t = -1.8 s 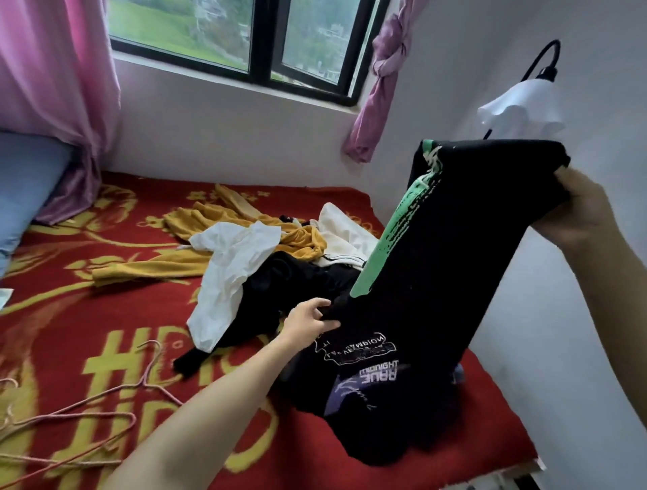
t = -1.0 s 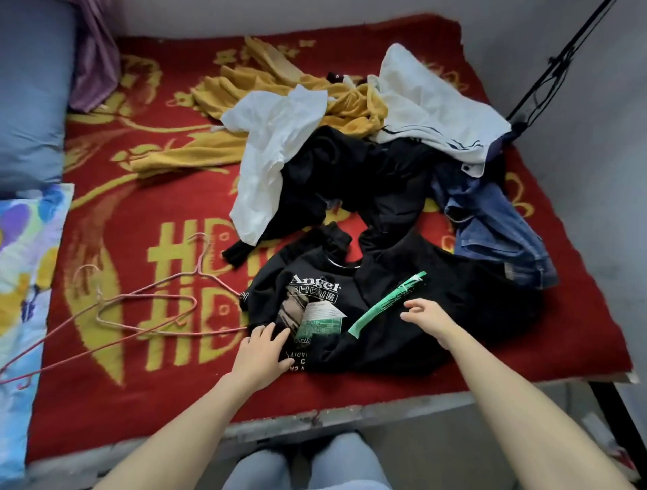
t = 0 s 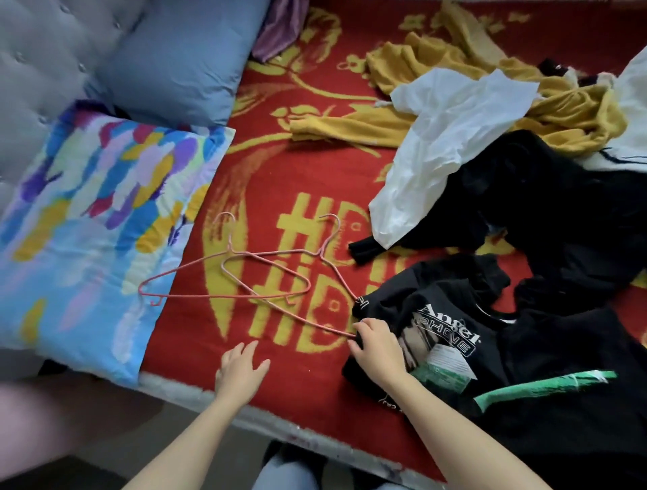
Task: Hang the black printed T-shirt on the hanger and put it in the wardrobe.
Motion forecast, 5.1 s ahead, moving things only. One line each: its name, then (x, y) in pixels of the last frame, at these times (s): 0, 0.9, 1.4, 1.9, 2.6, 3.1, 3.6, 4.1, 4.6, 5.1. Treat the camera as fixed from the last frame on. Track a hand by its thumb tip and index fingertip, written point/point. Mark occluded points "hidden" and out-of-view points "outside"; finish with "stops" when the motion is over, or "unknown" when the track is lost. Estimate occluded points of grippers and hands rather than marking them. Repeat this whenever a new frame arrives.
black printed T-shirt: (485, 364) (485, 364) (485, 364) (485, 364) (485, 364) (466, 363) (471, 370) (510, 373) outside outside
coral pink hanger: (227, 273) (204, 261) (291, 266) outside outside outside (614, 315) outside hidden hidden
left hand: (266, 355)/(254, 337) (160, 323)/(148, 309) (244, 254)/(231, 230) (439, 326)/(450, 328) (458, 333)/(429, 296) (433, 372)/(446, 345) (445, 371)/(444, 363) (518, 304)/(503, 299) outside unknown
right hand: (348, 335)/(351, 320) (280, 308)/(291, 270) (392, 351)/(413, 297) (581, 357)/(570, 367) outside (608, 328)/(604, 348) (533, 284)/(540, 303) outside unknown

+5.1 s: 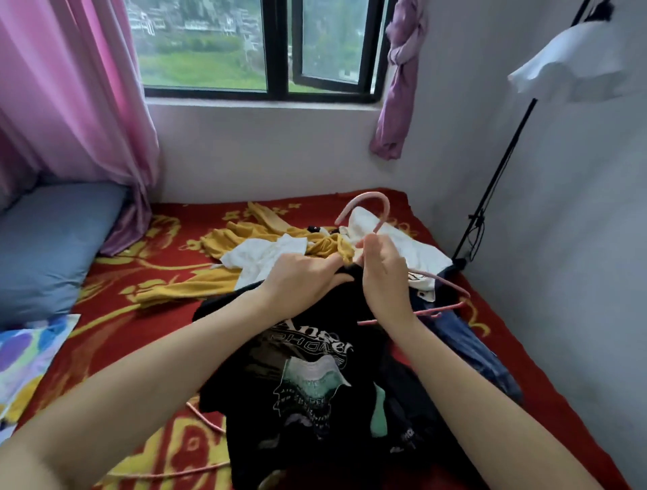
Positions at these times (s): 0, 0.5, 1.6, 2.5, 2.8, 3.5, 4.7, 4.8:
black printed T-shirt: (303, 384) (273, 346) (239, 283) (274, 282) (263, 297) (269, 297) (215, 321) (197, 329)
coral pink hanger: (389, 283) (339, 217) (230, 102) (228, 98) (228, 153) (283, 141) (242, 144) (211, 147)
left hand: (352, 273)/(326, 273) (309, 195)/(304, 192) (176, 83)/(179, 74) (174, 93)/(180, 88) (196, 145)/(192, 135) (236, 114)/(239, 125) (51, 179)/(38, 161) (30, 183)/(21, 177)
right hand: (369, 230)/(349, 251) (439, 300)/(431, 292) (429, 251)/(443, 252) (450, 224)/(454, 223) (449, 216)/(435, 203) (347, 144)/(347, 126) (274, 125)/(269, 139) (247, 124)/(243, 137)

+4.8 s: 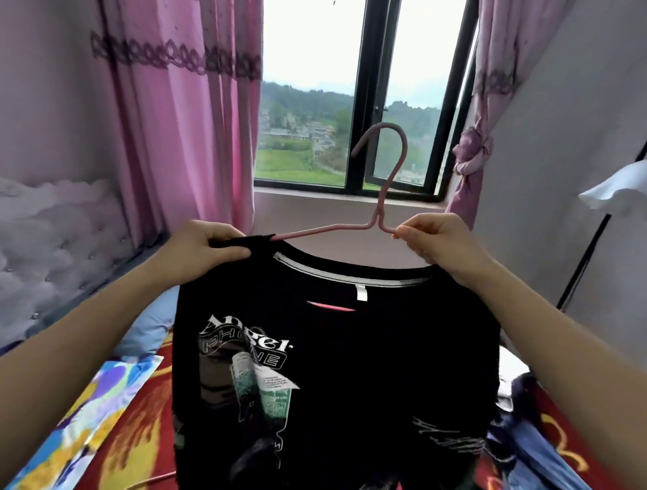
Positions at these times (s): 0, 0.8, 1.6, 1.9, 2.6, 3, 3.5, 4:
black printed T-shirt: (334, 379) (190, 456) hidden hidden hidden hidden hidden hidden
coral pink hanger: (369, 242) (165, 321) hidden hidden hidden hidden hidden hidden
left hand: (248, 253)/(252, 250) outside unknown
right hand: (395, 230)/(391, 238) (188, 308)/(193, 313) unknown

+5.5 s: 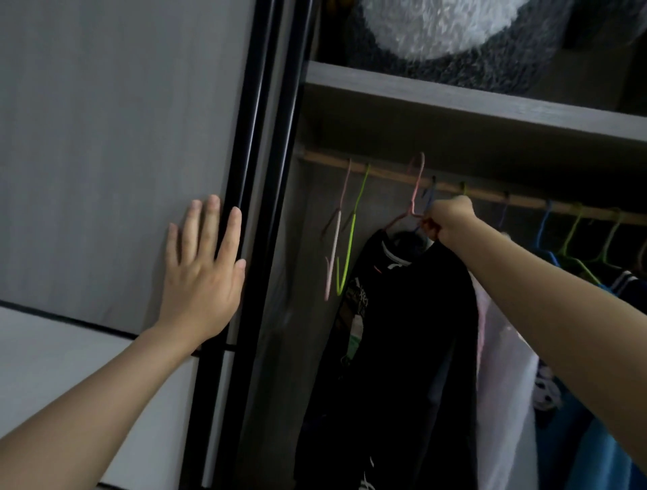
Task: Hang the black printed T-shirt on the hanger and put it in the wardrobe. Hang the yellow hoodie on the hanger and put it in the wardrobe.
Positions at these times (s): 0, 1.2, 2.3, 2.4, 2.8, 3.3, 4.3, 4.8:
black printed T-shirt: (389, 364) (363, 391) (363, 391) (363, 391) hidden hidden hidden hidden
coral pink hanger: (411, 220) (397, 225) (397, 225) (397, 225) hidden hidden hidden hidden
lime green hanger: (349, 242) (344, 240) (468, 260) (523, 306) hidden hidden hidden hidden
left hand: (242, 255)/(230, 202) (241, 255)/(230, 205) (252, 272)/(237, 222) (324, 310)/(304, 255) outside unknown
right hand: (429, 215)/(430, 211) (336, 218)/(335, 225) (595, 303)/(592, 305) outside unknown

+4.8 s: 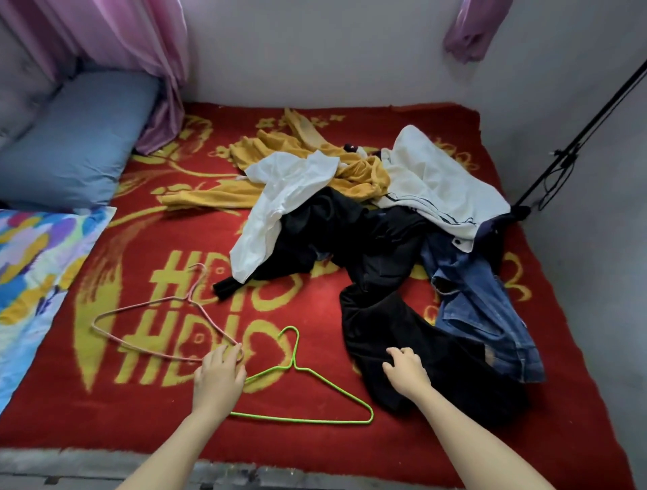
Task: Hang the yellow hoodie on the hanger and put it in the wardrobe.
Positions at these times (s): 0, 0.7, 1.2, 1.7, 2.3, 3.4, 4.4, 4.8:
yellow hoodie: (298, 164) (298, 164) (298, 164) (298, 164) (329, 168) (376, 195) (412, 102) (303, 184)
white garment: (278, 200) (278, 200) (278, 200) (278, 200) (278, 200) (276, 208) (294, 266) (305, 300)
left hand: (241, 361)/(238, 338) (220, 266)/(217, 248) (233, 251)/(225, 234) (303, 209)/(292, 192) (321, 232)/(310, 227) (319, 228)/(301, 183) outside (199, 81)/outside
right hand: (384, 360)/(388, 346) (348, 284)/(355, 274) (328, 260)/(340, 251) (362, 215)/(367, 201) (367, 199)/(363, 199) (468, 155)/(457, 165) unknown

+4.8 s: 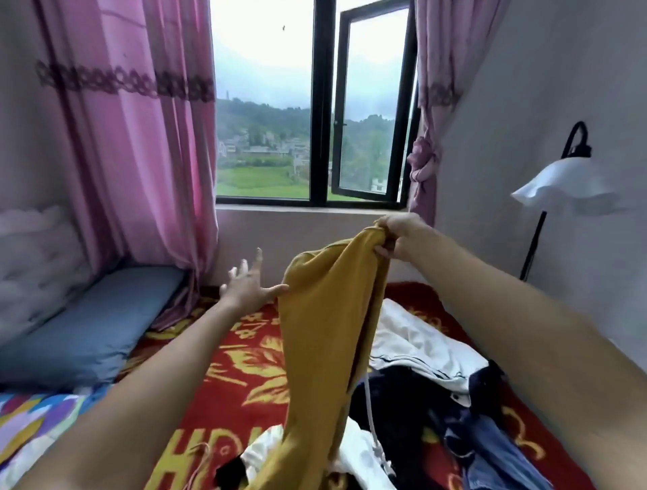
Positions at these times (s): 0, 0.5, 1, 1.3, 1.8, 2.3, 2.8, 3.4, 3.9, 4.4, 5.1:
pale pink hanger: (197, 470) (197, 470) (197, 470) (197, 470) (197, 470) (197, 470) (197, 470) (197, 470) (197, 470) (197, 470) (103, 476)
yellow hoodie: (323, 349) (295, 474) (306, 482) (305, 476) outside outside (66, 458) outside outside outside outside
white garment: (344, 455) (307, 463) stops
left hand: (288, 285)/(257, 247) outside/(238, 478) outside/(270, 483) outside outside/(339, 432) (184, 485)/outside outside outside outside outside outside
right hand: (374, 228)/(373, 229) (345, 448)/(344, 454) (352, 473)/(337, 443) (360, 474)/(352, 462) (346, 469)/(338, 479) (331, 482)/(319, 464) (125, 356)/(102, 350) outside outside outside (168, 486)/outside

